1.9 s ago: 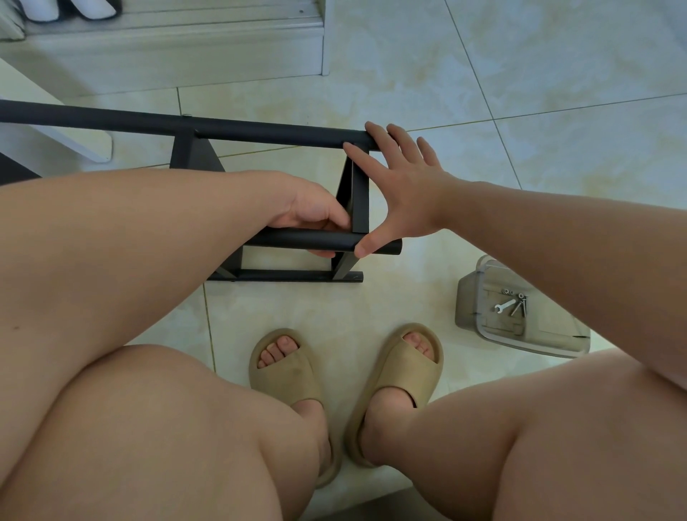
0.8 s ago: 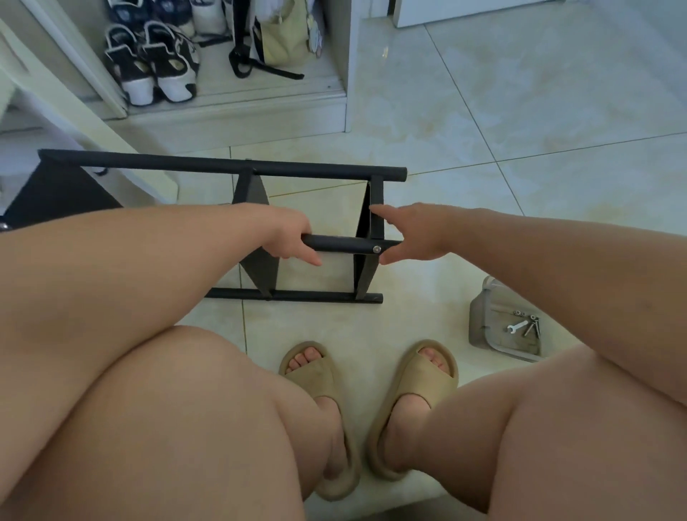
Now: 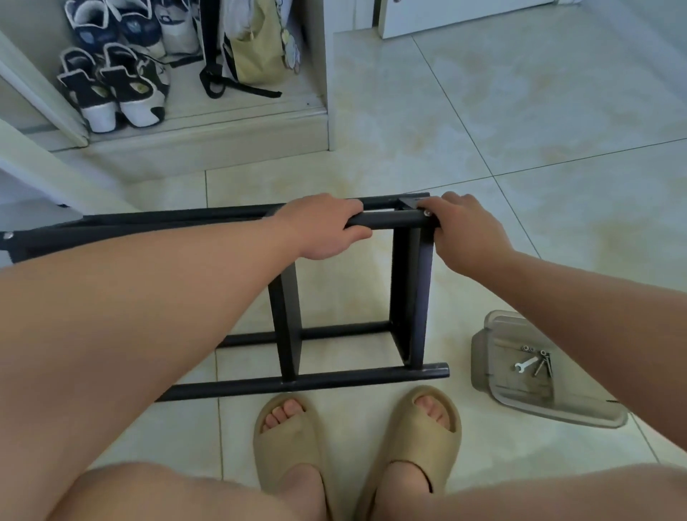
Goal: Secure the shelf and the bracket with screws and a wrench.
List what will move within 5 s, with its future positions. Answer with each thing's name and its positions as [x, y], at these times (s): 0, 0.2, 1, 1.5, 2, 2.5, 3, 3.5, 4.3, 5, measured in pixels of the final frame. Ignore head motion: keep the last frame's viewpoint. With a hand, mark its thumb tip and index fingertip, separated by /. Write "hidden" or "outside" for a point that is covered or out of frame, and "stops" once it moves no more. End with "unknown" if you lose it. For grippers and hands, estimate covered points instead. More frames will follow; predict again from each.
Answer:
black metal shelf rack: [284, 301] [287, 281] [285, 254] [285, 254] [285, 254] [285, 254] [285, 254] [285, 254] [280, 255] [280, 251]
silver screw: hidden hidden hidden hidden hidden hidden hidden [483, 300] [407, 316] [409, 317]
left hand: [369, 224]/[346, 228] [356, 192]/[336, 197] [394, 227]/[386, 198] [514, 384]/[519, 353] [507, 391]/[495, 373] [504, 391]/[494, 372] [503, 387]/[497, 366] [431, 299]/[427, 291] [401, 295]/[389, 310] [403, 294]/[398, 308]
right hand: [445, 226]/[421, 202] [418, 206]/[408, 175] [423, 227]/[433, 199] [555, 330]/[546, 329] [542, 353]/[534, 345] [555, 364]/[546, 353] [564, 357]/[551, 354] [488, 303]/[482, 304] [413, 314]/[415, 312] [415, 318]/[422, 321]

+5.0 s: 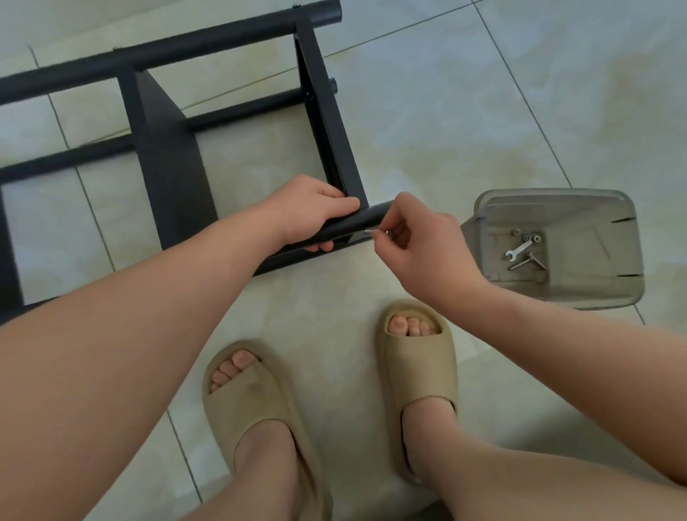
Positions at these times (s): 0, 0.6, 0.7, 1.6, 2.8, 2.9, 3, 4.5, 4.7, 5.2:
right hand: [379, 231]/[389, 233] [377, 234]/[391, 237] [378, 235]/[392, 238] [379, 232]/[393, 243] [369, 232]/[371, 234] [368, 232]/[374, 233] [365, 232]/[373, 234] [373, 228]/[372, 223] [364, 219]/[377, 221] [365, 227]/[384, 227]

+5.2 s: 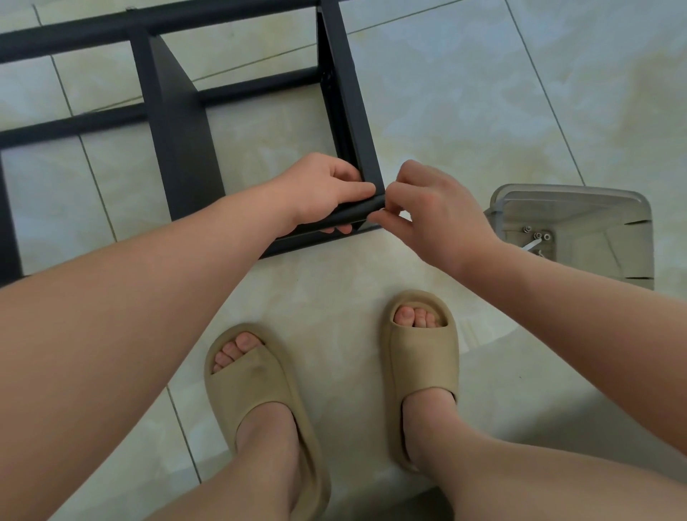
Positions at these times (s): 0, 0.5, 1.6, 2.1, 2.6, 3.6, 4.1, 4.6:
right hand: [381, 214]/[401, 215] [376, 208]/[396, 207] [376, 209]/[398, 208] [390, 206]/[391, 208] [393, 206]/[388, 205] [382, 212]/[395, 210] [389, 204]/[392, 209] [390, 214]/[387, 202]

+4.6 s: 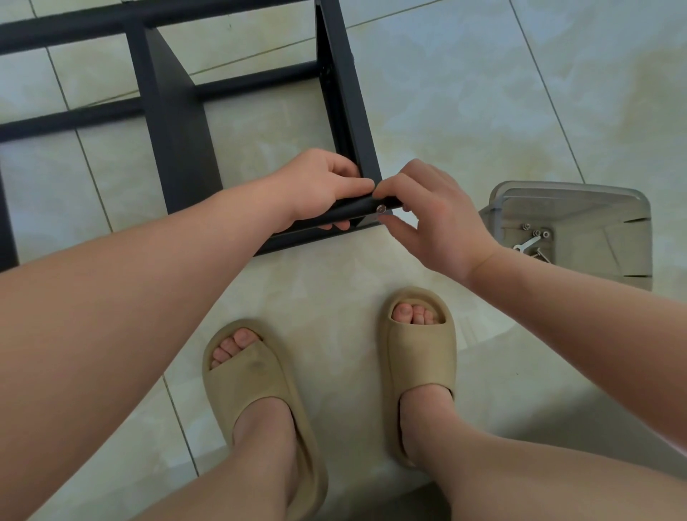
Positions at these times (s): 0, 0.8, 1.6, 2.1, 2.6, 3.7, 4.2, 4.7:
black metal shelf rack: [176, 122] [175, 122] [201, 142] [201, 142] [201, 142] [201, 142] [201, 142] [179, 121]
small silver nut: hidden hidden hidden hidden hidden [530, 150] [392, 108] hidden
left hand: [374, 182]/[363, 195] [372, 181]/[364, 189] [466, 242]/[476, 217] [485, 284]/[499, 261] [480, 277]/[493, 256] [493, 116]/[492, 157] [351, 111]/[376, 121] [293, 189]/[323, 169]
right hand: [388, 211]/[386, 199] [379, 209]/[395, 206] [558, 212]/[554, 214] [539, 225]/[532, 216] [520, 220]/[525, 230] [530, 151]/[534, 147] [401, 106]/[395, 109] [372, 215]/[375, 169]

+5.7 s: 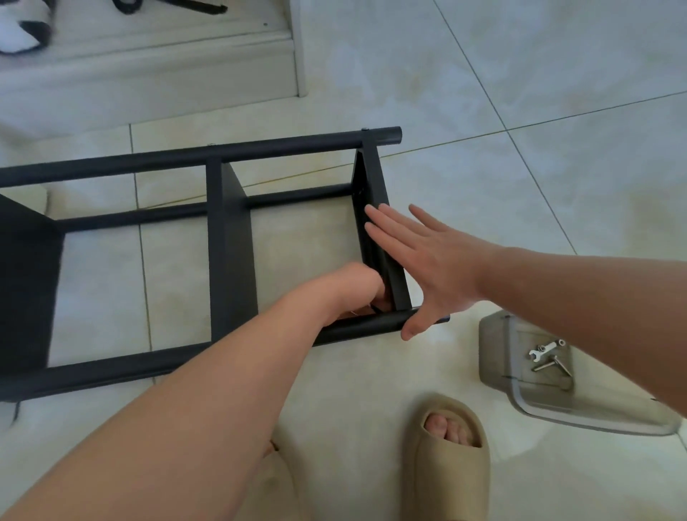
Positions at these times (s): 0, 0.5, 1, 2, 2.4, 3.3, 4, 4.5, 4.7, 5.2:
left hand: [378, 301]/[390, 307] [380, 297]/[388, 301] [388, 304]/[393, 299] [393, 303]/[396, 310] stops

